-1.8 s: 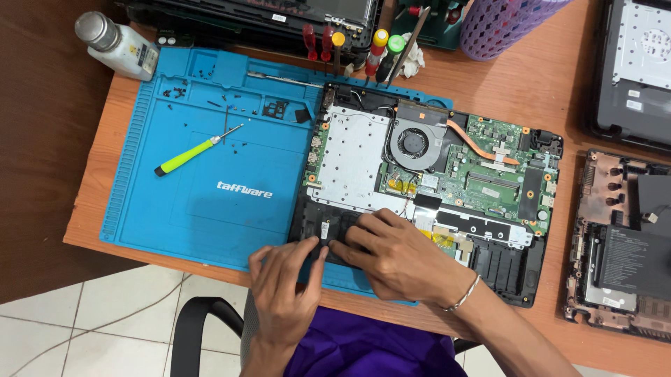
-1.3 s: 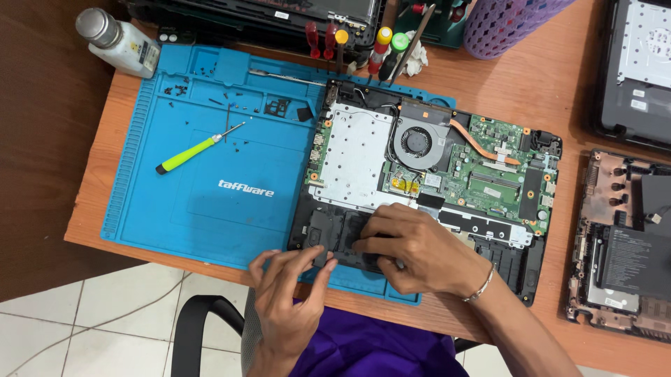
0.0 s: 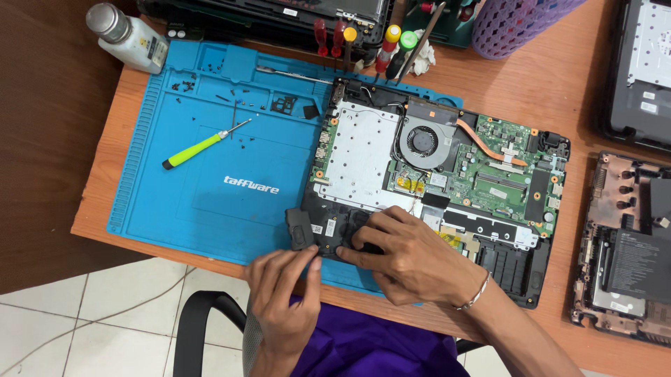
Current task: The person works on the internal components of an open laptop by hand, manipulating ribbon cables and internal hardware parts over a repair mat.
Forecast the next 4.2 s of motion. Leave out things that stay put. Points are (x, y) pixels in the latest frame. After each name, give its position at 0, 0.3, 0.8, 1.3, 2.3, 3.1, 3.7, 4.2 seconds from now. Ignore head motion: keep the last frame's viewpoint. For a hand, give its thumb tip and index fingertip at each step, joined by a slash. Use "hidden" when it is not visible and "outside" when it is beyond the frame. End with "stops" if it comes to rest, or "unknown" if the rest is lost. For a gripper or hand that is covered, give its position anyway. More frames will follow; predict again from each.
small black laptop speaker module: (300, 228) (305, 224) (312, 222) (325, 225) (310, 222) stops
left hand: (317, 261)/(313, 250) (319, 259)/(314, 248) (320, 252)/(318, 242) (322, 252)/(322, 244) (311, 254)/(293, 226) stops
right hand: (381, 273)/(344, 253) (377, 272)/(343, 253) (378, 276)/(342, 253) (368, 273)/(341, 252) (374, 273)/(331, 252) stops

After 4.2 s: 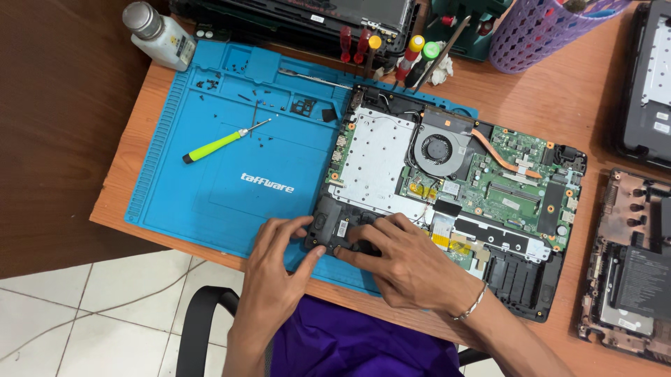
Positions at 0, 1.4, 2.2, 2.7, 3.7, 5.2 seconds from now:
left hand: (320, 251)/(309, 222) (321, 248)/(307, 221) (312, 247)/(306, 223) (314, 247)/(306, 223) (314, 249)/(310, 221) (328, 213)/(327, 194)

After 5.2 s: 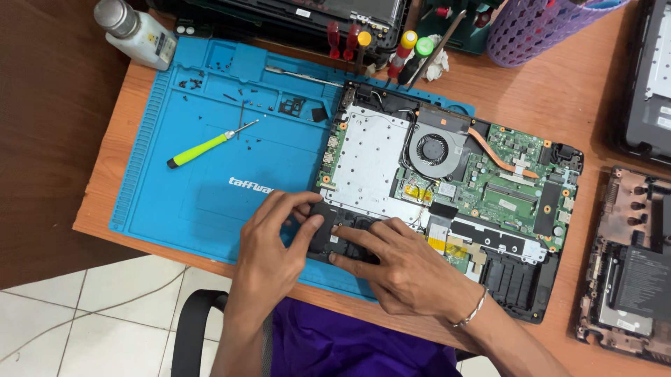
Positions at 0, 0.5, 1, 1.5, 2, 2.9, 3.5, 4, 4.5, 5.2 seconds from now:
left hand: (318, 218)/(316, 198) (316, 220)/(311, 197) (314, 216)/(307, 212) (311, 256)/(306, 216) (312, 254)/(303, 217) (315, 250)/(314, 213) (318, 249)/(316, 208) (320, 248)/(316, 206) (324, 255)/(320, 207) (316, 260)/(313, 235)
right hand: (377, 279)/(336, 257) (380, 282)/(337, 257) (378, 280)/(335, 258) (378, 279)/(332, 257) (376, 279)/(331, 257) (378, 281)/(334, 258) (380, 281)/(335, 258) (378, 277)/(344, 256) (407, 270)/(390, 247) (397, 285)/(384, 250)

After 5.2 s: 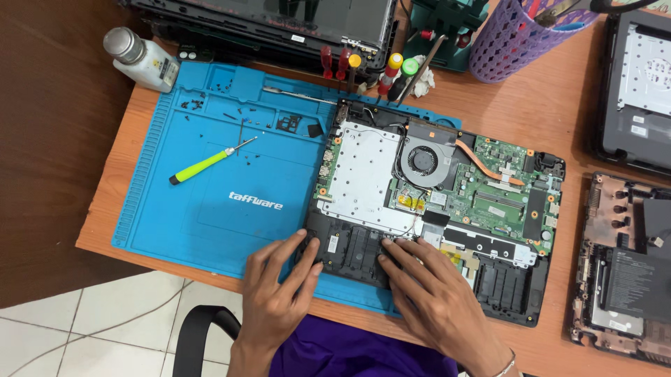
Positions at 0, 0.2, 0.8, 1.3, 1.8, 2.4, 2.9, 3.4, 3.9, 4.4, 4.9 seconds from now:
left hand: (318, 268)/(315, 243) (325, 269)/(321, 236) (325, 261)/(325, 235) (336, 258)/(333, 230) (288, 254)/(295, 215) (324, 268)/(324, 229) (318, 260)/(317, 218) (301, 291)/(321, 252) (287, 293)/(305, 255) (300, 288)/(319, 255) (301, 293)/(316, 249)

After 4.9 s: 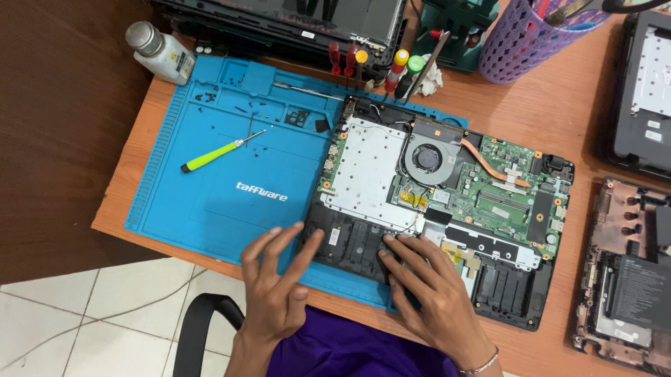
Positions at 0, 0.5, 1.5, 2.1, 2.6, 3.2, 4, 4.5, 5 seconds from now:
left hand: (301, 280)/(317, 240) (337, 262)/(343, 222) (366, 259)/(358, 229) (376, 262)/(374, 233) (379, 263)/(380, 234) (389, 255)/(381, 227) (403, 256)/(411, 223) (430, 250)/(427, 216) (420, 217)/(428, 208)
right hand: (393, 281)/(383, 253) (393, 283)/(383, 253) (394, 284)/(384, 257) (394, 286)/(384, 260) (394, 287)/(386, 261) (395, 288)/(388, 264) (418, 287)/(414, 268) (462, 283)/(463, 260) (485, 283)/(487, 260)

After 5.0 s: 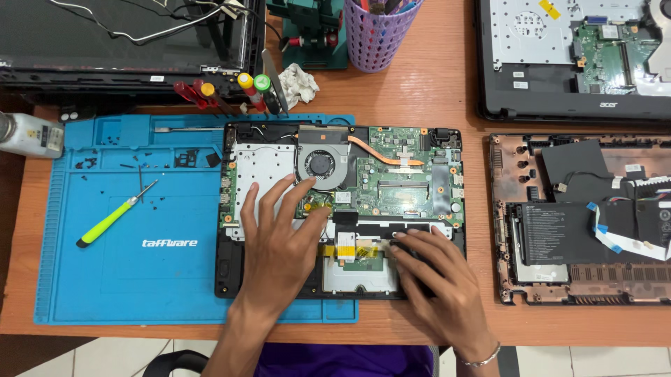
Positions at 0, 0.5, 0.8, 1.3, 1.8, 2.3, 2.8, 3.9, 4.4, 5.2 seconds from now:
left hand: (320, 225)/(325, 214) (312, 224)/(322, 214) (317, 224)/(323, 215) (313, 226)/(318, 208) (216, 263)/(221, 247) (213, 275)/(217, 257) (212, 285)/(214, 265) (226, 282)/(222, 249) (226, 251)/(207, 219) (252, 238)/(233, 213)
right hand: (401, 269)/(394, 247) (422, 261)/(416, 240) (416, 267)/(412, 245) (396, 271)/(393, 246) (346, 273)/(336, 243) (340, 272)/(324, 238) (296, 276)/(277, 242) (275, 282)/(262, 244) (392, 239)/(396, 207) (454, 232)/(471, 192)

